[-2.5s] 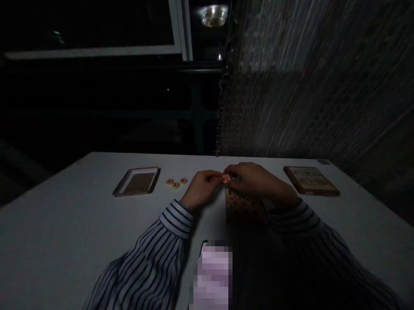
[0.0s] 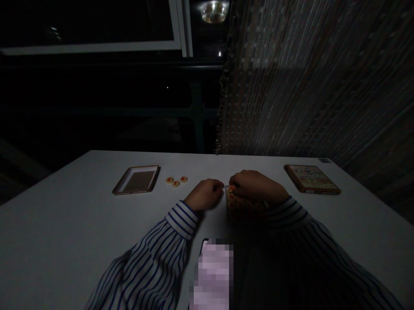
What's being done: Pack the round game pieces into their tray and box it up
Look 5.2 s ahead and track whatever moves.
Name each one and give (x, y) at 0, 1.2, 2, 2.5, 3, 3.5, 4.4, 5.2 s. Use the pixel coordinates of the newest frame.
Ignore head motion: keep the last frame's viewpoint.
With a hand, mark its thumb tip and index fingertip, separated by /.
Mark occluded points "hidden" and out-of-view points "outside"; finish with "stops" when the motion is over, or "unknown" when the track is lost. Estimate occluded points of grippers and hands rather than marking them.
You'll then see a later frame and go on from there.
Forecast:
left hand: (223, 189)/(227, 193) (222, 190)/(227, 192) (222, 190)/(226, 191) (221, 185)/(224, 184) (217, 178)/(219, 179) (212, 173)/(213, 175) (173, 185)/(172, 182) (172, 191)/(170, 182)
right hand: (236, 188)/(233, 186) (235, 188)/(232, 188) (235, 188)/(232, 189) (241, 176)/(239, 178) (238, 168)/(240, 171) (238, 167)/(239, 170) (231, 164)/(229, 165) (184, 184)/(183, 178)

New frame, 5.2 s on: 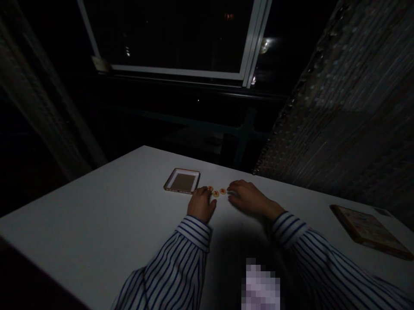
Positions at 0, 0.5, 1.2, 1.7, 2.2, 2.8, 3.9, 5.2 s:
round wooden game piece: (215, 194) (214, 193) (216, 191) (220, 191) (227, 196) (237, 199) (267, 213) (268, 214)
left hand: (214, 200)/(213, 191) (212, 199)/(213, 192) (210, 197)/(213, 191) (217, 192)/(219, 189) (226, 195)/(228, 193) (237, 199)/(236, 196) (271, 213)/(269, 209) (276, 217)/(270, 214)
right hand: (230, 197)/(227, 191) (217, 197)/(216, 192) (217, 194)/(217, 190) (221, 195)/(219, 190) (228, 202)/(226, 193) (254, 204)/(247, 196) (277, 215)/(270, 209) (275, 219)/(269, 214)

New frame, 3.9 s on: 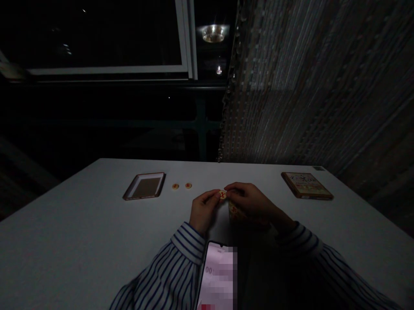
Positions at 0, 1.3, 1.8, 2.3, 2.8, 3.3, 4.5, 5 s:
round wooden game piece: (223, 195) (223, 195) (224, 198) (224, 196) (224, 198) (225, 198) (225, 193) (237, 184)
left hand: (221, 194)/(222, 191) (225, 197)/(223, 196) (224, 198)/(222, 196) (224, 197)/(222, 195) (225, 199)/(222, 197) (224, 198)/(223, 197) (222, 197)/(221, 194) (226, 202)/(224, 199)
right hand: (227, 194)/(223, 191) (226, 198)/(223, 196) (226, 198)/(220, 196) (227, 198)/(223, 194) (228, 199)/(222, 196) (228, 196)/(223, 196) (227, 199)/(224, 190) (239, 188)/(236, 181)

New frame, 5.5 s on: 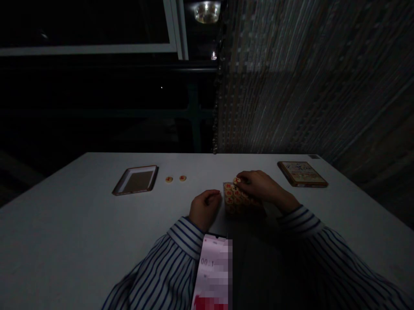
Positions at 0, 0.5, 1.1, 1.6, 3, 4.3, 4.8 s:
left hand: (221, 197)/(220, 194) (221, 197)/(221, 194) (221, 197)/(221, 194) (222, 197)/(222, 194) (219, 196)/(219, 193) (201, 191)/(200, 188) (179, 187)/(179, 183)
right hand: (238, 183)/(236, 179) (239, 186)/(237, 183) (239, 187)/(238, 185) (240, 187)/(237, 186) (242, 173)/(238, 172) (239, 171)/(231, 167) (226, 173)/(220, 169)

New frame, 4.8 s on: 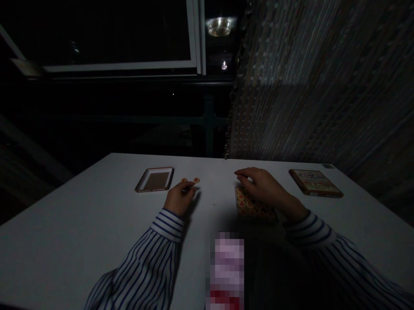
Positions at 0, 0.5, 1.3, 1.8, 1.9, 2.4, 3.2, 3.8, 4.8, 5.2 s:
round wooden game piece: (184, 180) (184, 180) (184, 180) (184, 180) (184, 181) (185, 180) (185, 179) (190, 183) (206, 189) (216, 189)
left hand: (196, 188)/(195, 184) (183, 189)/(183, 184) (178, 191)/(177, 187) (177, 190)/(178, 187) (176, 189)/(178, 188) (175, 189)/(177, 187) (177, 185)/(179, 181) (186, 184)/(188, 182) (204, 190)/(206, 188) (215, 190)/(215, 187)
right hand: (241, 177)/(234, 173) (226, 175)/(220, 172) (199, 172)/(196, 171) (183, 181)/(186, 178) (181, 181)/(186, 180) (182, 182)/(186, 182) (183, 183)/(184, 180) (187, 188)/(186, 183) (207, 196)/(204, 188) (218, 195)/(213, 186)

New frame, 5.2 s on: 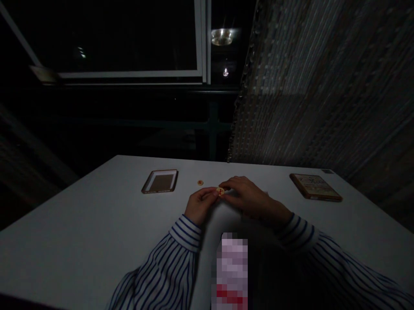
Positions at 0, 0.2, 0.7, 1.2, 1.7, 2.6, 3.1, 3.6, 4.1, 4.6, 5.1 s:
round wooden game piece: (221, 191) (224, 190) (234, 188) (239, 189) (239, 190) (242, 194) (243, 195) (243, 195) (253, 186) (257, 188) (259, 192)
left hand: (220, 192)/(220, 189) (225, 192)/(224, 189) (234, 189)/(232, 186) (239, 192)/(237, 188) (239, 193)/(237, 189) (242, 197)/(240, 195) (244, 198)/(240, 196) (244, 197)/(240, 196) (242, 201)/(239, 198) (241, 203)/(239, 200) (239, 203)/(238, 200)
right hand: (222, 196)/(218, 189) (227, 196)/(223, 188) (235, 193)/(231, 186) (240, 194)/(236, 187) (241, 195)/(237, 188) (244, 199)/(239, 192) (244, 196)/(241, 193) (246, 199)/(240, 193) (256, 191)/(250, 184) (261, 191)/(256, 186) (261, 194)/(258, 191)

